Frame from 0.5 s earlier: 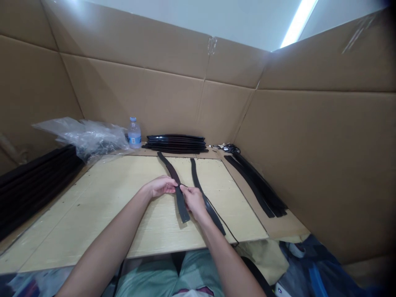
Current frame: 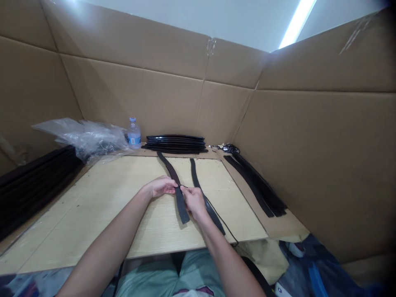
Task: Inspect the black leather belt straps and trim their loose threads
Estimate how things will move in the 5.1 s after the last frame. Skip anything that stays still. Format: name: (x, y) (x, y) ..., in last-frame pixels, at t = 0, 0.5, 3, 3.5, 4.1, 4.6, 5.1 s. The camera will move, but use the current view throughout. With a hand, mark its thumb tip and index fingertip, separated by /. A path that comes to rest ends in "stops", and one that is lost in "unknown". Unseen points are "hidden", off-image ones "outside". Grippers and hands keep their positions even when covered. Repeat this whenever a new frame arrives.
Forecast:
black leather belt strap: (176, 182) (176, 181) (175, 178) (171, 169) (187, 155) (195, 157) (188, 168)
small thread snips: (186, 188) (185, 187) hidden (189, 171) (208, 161) (216, 163) (208, 163)
left hand: (178, 186)/(177, 185) (177, 185)/(176, 184) (177, 184)/(175, 183) (178, 176)/(179, 174) (171, 171)/(173, 171) (163, 158)/(165, 155) (181, 175)/(185, 164)

